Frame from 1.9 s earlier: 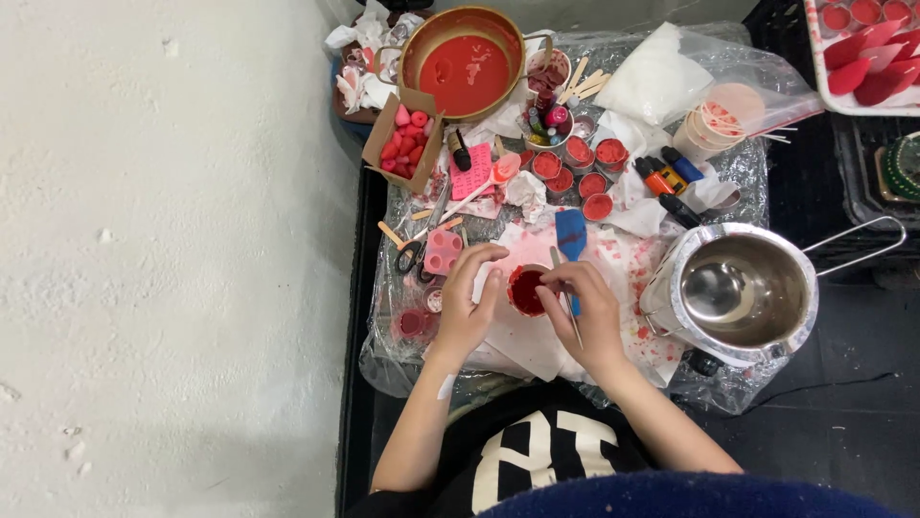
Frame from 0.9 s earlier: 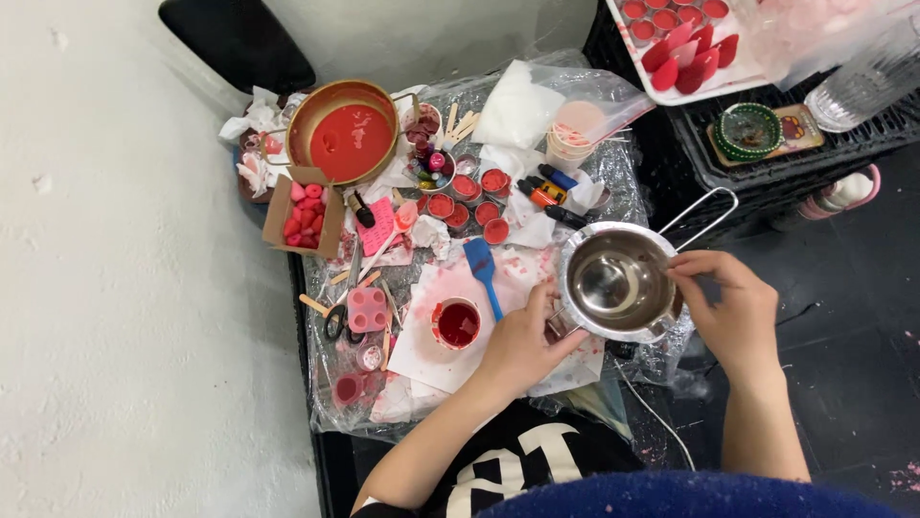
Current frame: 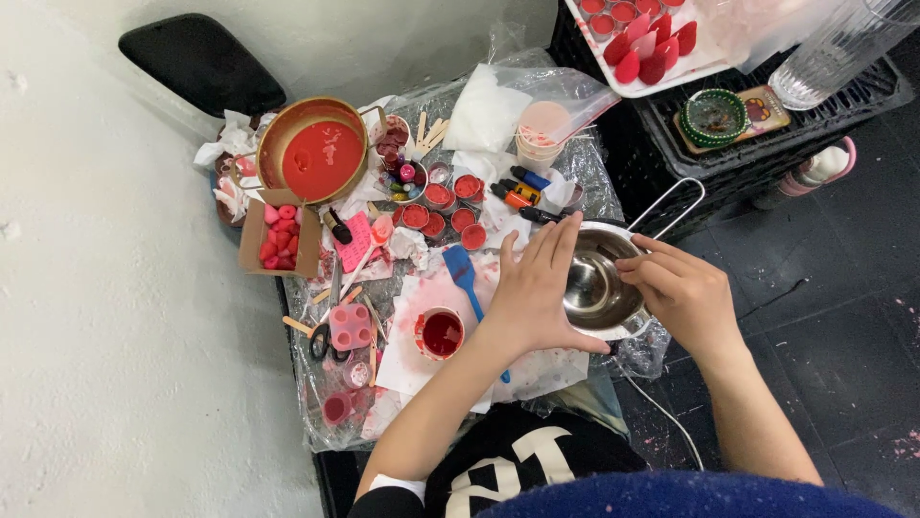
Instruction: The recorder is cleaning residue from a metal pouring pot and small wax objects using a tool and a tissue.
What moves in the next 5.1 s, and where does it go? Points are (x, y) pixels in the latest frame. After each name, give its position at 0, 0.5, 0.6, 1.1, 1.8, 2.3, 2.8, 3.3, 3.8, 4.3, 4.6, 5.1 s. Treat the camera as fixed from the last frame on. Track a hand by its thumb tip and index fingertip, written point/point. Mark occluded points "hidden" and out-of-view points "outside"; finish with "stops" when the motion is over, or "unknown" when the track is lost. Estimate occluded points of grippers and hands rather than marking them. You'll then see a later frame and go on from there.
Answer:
thin metal scraping tool: (627, 262) (632, 262) (632, 262) (631, 260) (629, 257) (630, 259) (634, 259) (630, 258) (645, 259) (689, 269) (657, 246) (664, 255)
right hand: (633, 274)/(634, 276) (647, 274)/(640, 278) (646, 275)/(643, 278) (644, 271)/(639, 272) (642, 268)/(638, 267) (645, 270)/(636, 266) (649, 272)/(638, 263) (645, 268)/(636, 263) (652, 268)/(645, 261) (669, 268)/(667, 254) (646, 257)/(642, 240) (651, 274)/(658, 261)

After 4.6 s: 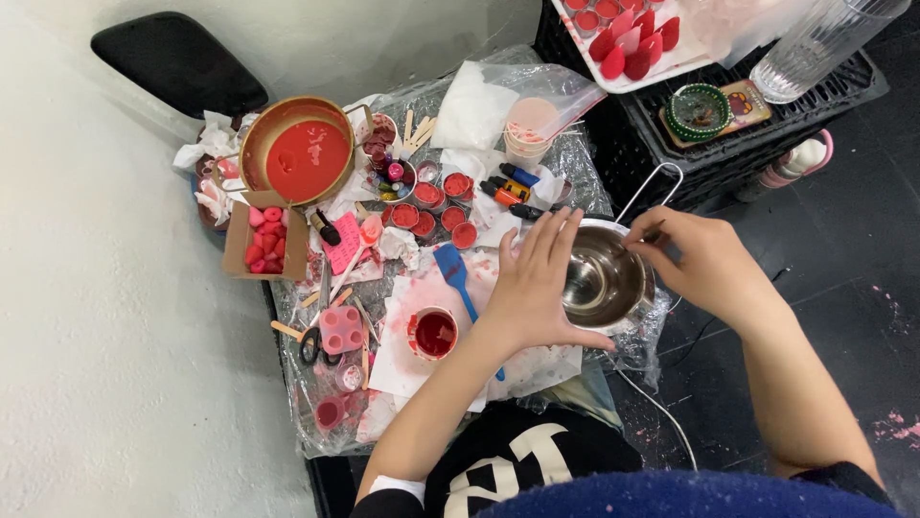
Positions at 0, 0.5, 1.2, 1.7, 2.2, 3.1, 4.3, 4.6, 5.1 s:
metal pouring pot with wire handle: (597, 275) (594, 273) (593, 273) (597, 273) (599, 274) (600, 274) (587, 274) (580, 276) (575, 272)
thin metal scraping tool: (647, 240) (655, 250) (645, 271) (652, 299) (630, 319) (617, 315) (663, 267) (624, 263) (622, 276)
left hand: (611, 352)/(571, 212) (610, 344)/(561, 214) (602, 332)/(567, 226) (606, 324)/(570, 232) (606, 330)/(572, 230) (604, 329)/(567, 227) (592, 352)/(544, 220) (549, 255)/(541, 227) (533, 259)/(527, 223)
right hand: (637, 252)/(633, 234) (642, 268)/(648, 256) (638, 270)/(646, 274) (636, 291)/(647, 296) (618, 314)/(622, 316) (617, 321)/(623, 310) (635, 266)/(643, 255) (620, 270)/(626, 258) (615, 280)/(618, 270)

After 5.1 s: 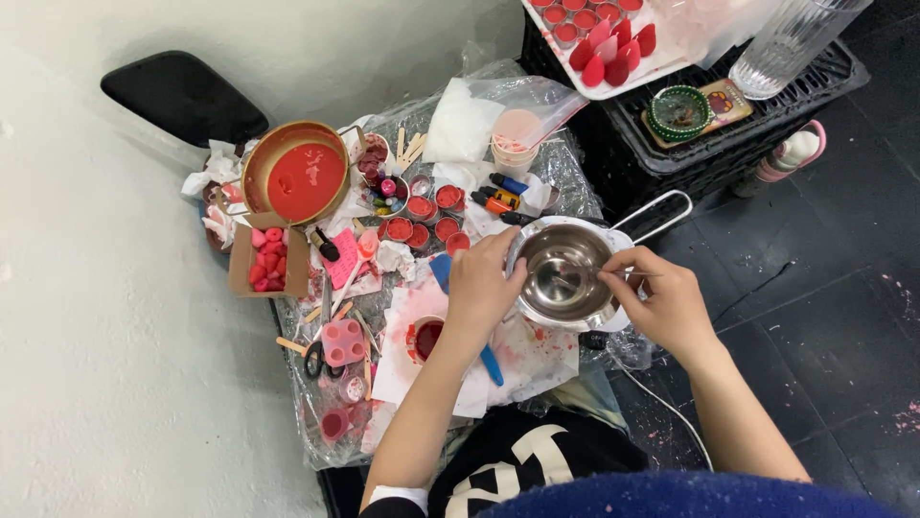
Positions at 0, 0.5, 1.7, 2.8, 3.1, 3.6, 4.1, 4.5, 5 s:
thin metal scraping tool: (611, 273) (617, 224) (608, 215) (620, 217) (622, 215) (618, 214) (606, 217) (622, 209) (600, 219)
left hand: (525, 261)/(517, 227) (595, 334)/(518, 231) (579, 339)/(537, 219) (587, 342)/(546, 221) stops
right hand: (605, 278)/(607, 268) (594, 233)/(609, 221) (593, 228)/(590, 221) (592, 225)/(607, 226) (592, 223)/(607, 226) (592, 220)/(605, 223) (581, 225)/(591, 226) (592, 216)/(607, 221) (579, 222)/(582, 222)

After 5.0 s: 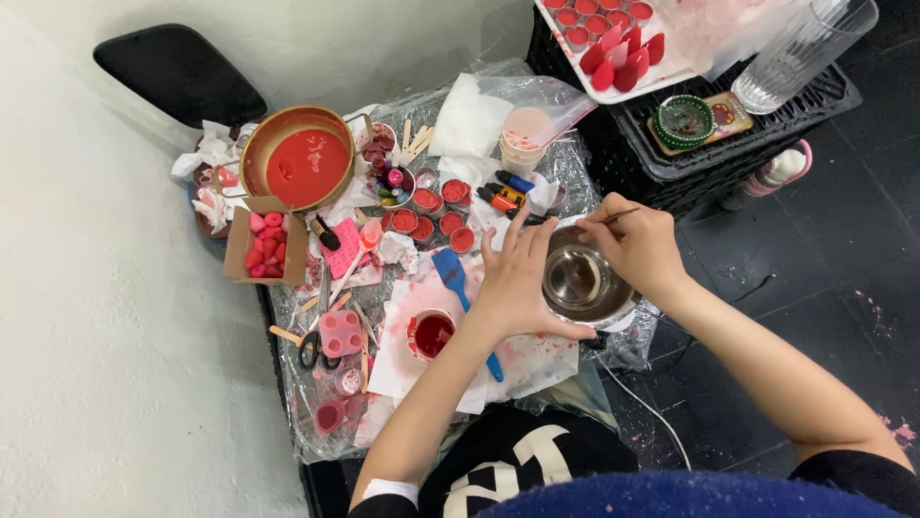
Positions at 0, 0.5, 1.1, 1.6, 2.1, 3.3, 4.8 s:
thin metal scraping tool: (607, 219) (619, 209) (602, 208) (631, 219) (618, 239) (488, 299) (448, 297)
left hand: (589, 340)/(552, 219) (585, 339)/(546, 220) (584, 338)/(543, 220) (583, 347)/(546, 217) (557, 318)/(542, 251) (463, 337)/(456, 323) (420, 339)/(418, 333)
right hand: (586, 220)/(589, 221) (591, 212)/(602, 217) (578, 215)/(588, 216) (604, 227)/(618, 225) (587, 250)/(599, 249) (464, 316)/(479, 307) (427, 313)/(442, 301)

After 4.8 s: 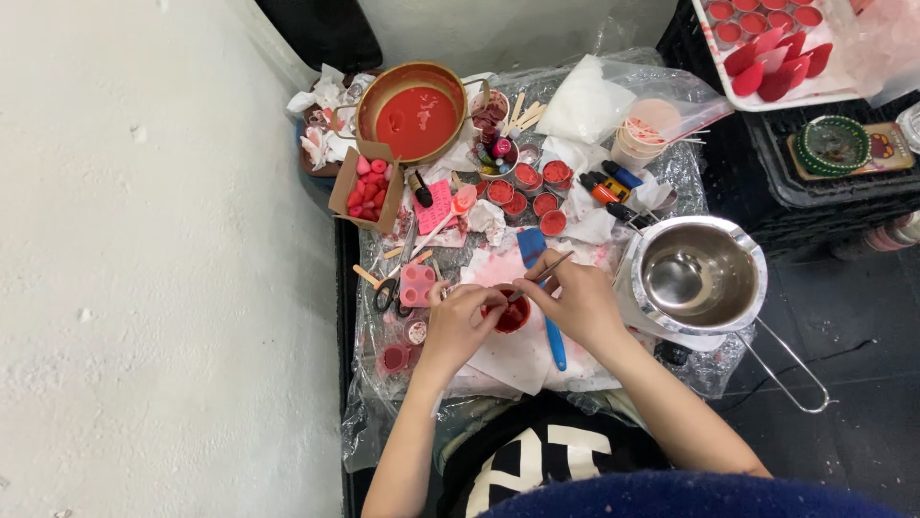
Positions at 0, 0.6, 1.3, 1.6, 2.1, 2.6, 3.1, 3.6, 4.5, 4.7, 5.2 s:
thin metal scraping tool: (542, 275) (551, 279) (560, 278) (552, 285) (538, 296) (535, 299) (532, 307) (527, 315) (519, 305) stops
left hand: (501, 310)/(501, 304) (506, 323)/(498, 311) (519, 358)/(486, 273) (513, 341)/(487, 276) (508, 337)/(487, 278) (507, 341)/(477, 281) (507, 338)/(488, 300) (506, 325)/(491, 286) (486, 355)/(483, 352) (487, 355)/(481, 352) (487, 310)/(486, 300)
right hand: (518, 286)/(535, 278) (531, 287)/(546, 280) (540, 291)/(538, 275) (533, 301)/(534, 289) (527, 298)/(522, 286) (533, 309)/(522, 290) (534, 312)/(527, 302) (530, 325)/(518, 316) (509, 312)/(514, 304) (510, 309)/(506, 298) (513, 310)/(506, 299)

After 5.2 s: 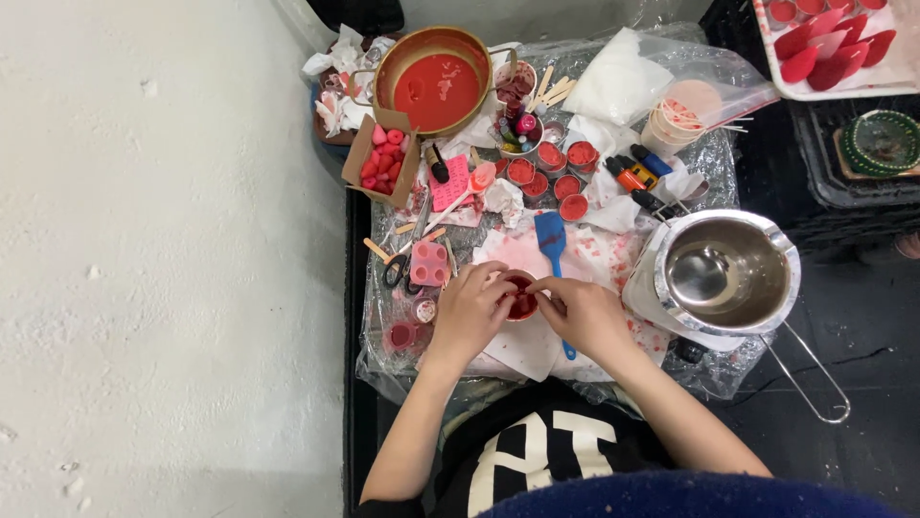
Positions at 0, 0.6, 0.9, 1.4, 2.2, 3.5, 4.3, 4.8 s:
thin metal scraping tool: (546, 295) (540, 300) (545, 298) (545, 298) (542, 301) hidden hidden (552, 329)
left hand: (511, 299)/(511, 288) (503, 301)/(498, 290) (497, 341)/(494, 327) (505, 343)/(502, 340) (504, 310)/(510, 298) (441, 246)/(487, 222) (427, 247)/(459, 231) (498, 312)/(492, 294)
right hand: (537, 301)/(531, 289) (527, 305)/(535, 295) (529, 303)/(531, 288) (530, 301)/(532, 290) (527, 305)/(535, 295) (513, 308)/(516, 297) (518, 307)/(524, 299) (532, 298)/(527, 286)

